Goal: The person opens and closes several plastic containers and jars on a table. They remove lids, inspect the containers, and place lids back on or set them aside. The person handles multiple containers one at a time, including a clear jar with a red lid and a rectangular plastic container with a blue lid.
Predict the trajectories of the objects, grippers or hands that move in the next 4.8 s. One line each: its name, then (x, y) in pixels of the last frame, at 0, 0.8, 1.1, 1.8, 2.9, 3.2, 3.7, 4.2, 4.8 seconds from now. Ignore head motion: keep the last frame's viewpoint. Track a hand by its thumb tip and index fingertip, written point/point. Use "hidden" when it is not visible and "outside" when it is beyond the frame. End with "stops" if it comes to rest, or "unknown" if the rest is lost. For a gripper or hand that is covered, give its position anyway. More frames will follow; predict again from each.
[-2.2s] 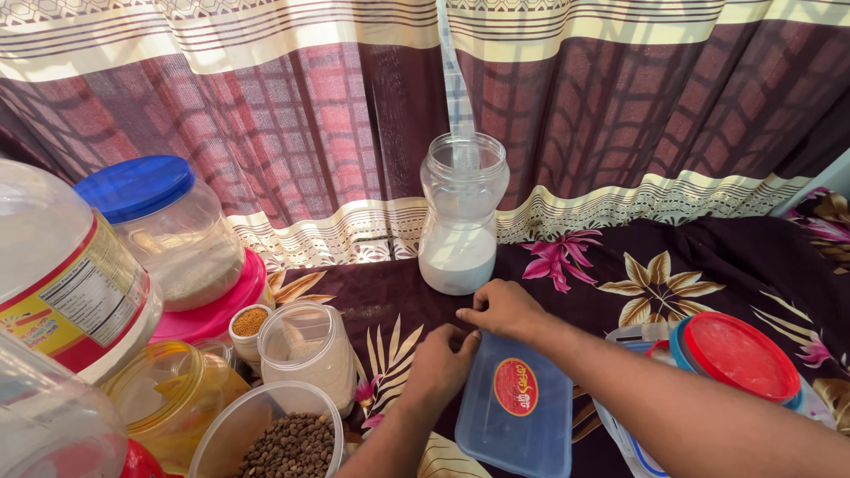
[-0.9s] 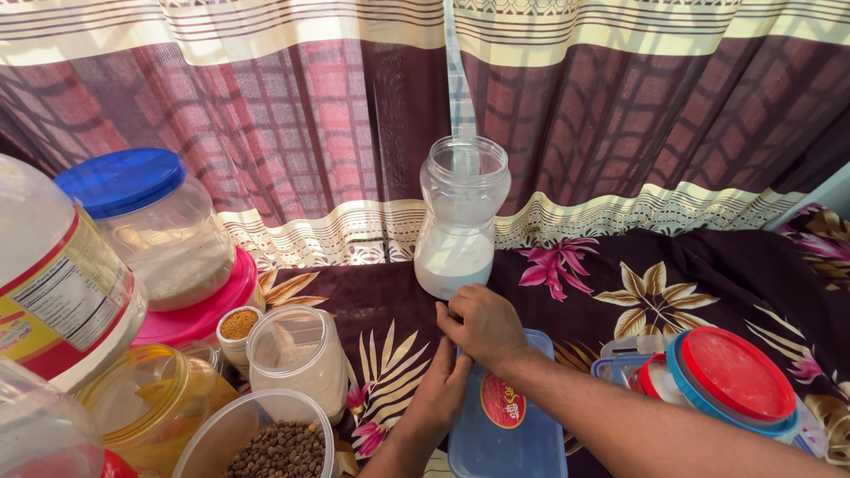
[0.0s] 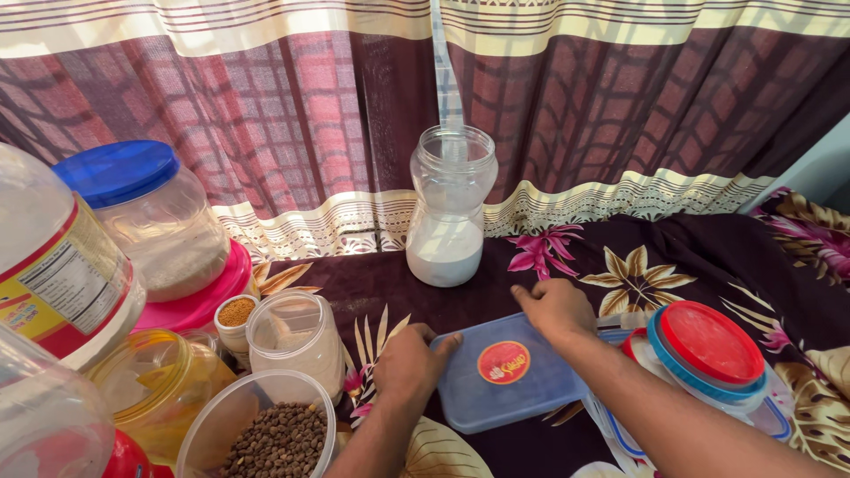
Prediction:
blue rectangular lid with red sticker: (511, 368) (485, 377) (481, 379) (480, 372) (478, 378) (477, 381) (466, 352) (419, 306) (381, 262)
clear rectangular plastic container: (511, 380) (485, 391) (481, 393) (480, 387) (477, 394) (477, 398) (477, 395) (476, 387) (470, 377)
left hand: (459, 339)/(431, 345) (445, 334)/(421, 337) (430, 339)/(413, 335) (415, 338)/(411, 337) (409, 343)/(409, 340) (466, 398)/(416, 339) (423, 409)/(407, 339) (418, 362)/(413, 350) (416, 301)/(413, 300)
right hand: (514, 288)/(533, 306) (461, 343)/(479, 334) (457, 337)/(469, 332) (459, 338)/(446, 322) (484, 333)/(485, 319) (495, 337)/(494, 325) (541, 278)/(499, 311) (473, 396)/(491, 377) (470, 340)/(476, 344)

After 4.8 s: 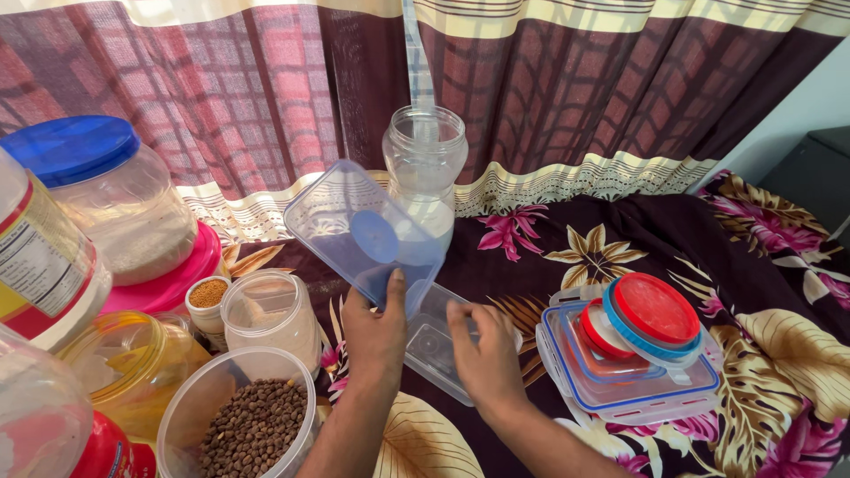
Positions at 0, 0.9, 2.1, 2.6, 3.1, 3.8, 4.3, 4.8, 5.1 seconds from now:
blue rectangular lid with red sticker: (365, 238) (519, 249) (588, 254) (589, 271) stops
clear rectangular plastic container: (449, 344) (458, 323) (458, 323) (458, 323) (458, 323) (460, 336) (400, 305) (268, 322) (259, 323)
left hand: (398, 274)/(395, 275) (462, 265)/(450, 255) (558, 261)/(544, 267) (544, 254)/(532, 270) (455, 252)/(445, 258) (432, 296)/(405, 289) (383, 221)/(351, 227) (323, 207)/(289, 229) (309, 212)/(279, 233)
right hand: (449, 310)/(454, 314) (589, 259)/(586, 250) (643, 255)/(635, 254) (653, 251)/(650, 250) (548, 287)/(545, 285) (509, 363)/(500, 370) (466, 323)/(451, 344) (330, 372)/(305, 420) (327, 369)/(301, 416)

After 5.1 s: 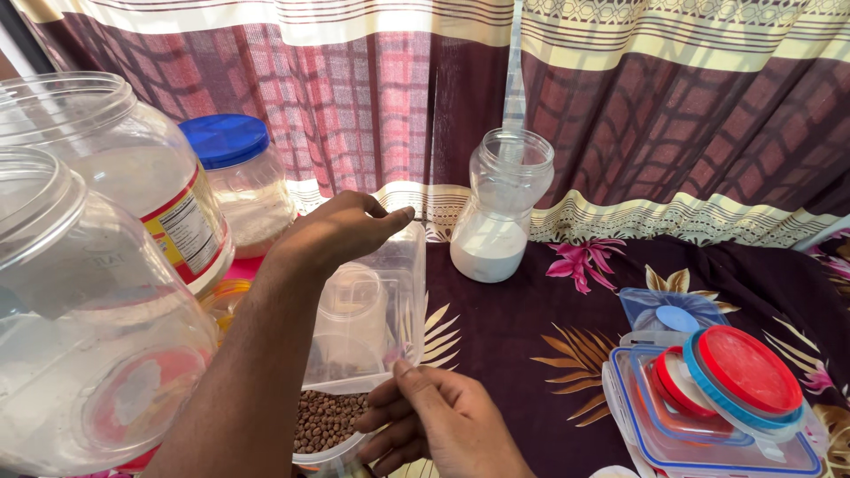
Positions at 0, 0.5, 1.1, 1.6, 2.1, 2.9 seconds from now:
clear rectangular plastic container: (365, 309) (536, 281) (601, 252) (587, 248) (586, 249) (575, 251)
left hand: (409, 216)/(376, 232) (509, 233)/(462, 250) (581, 254)/(551, 251) (584, 255)/(544, 253) (584, 275)/(551, 270) (350, 208)/(283, 200)
right hand: (410, 364)/(380, 403) (591, 283)/(604, 305) (658, 261)/(648, 255) (630, 256)/(627, 256) (630, 248)/(630, 242) (390, 194)/(407, 203)

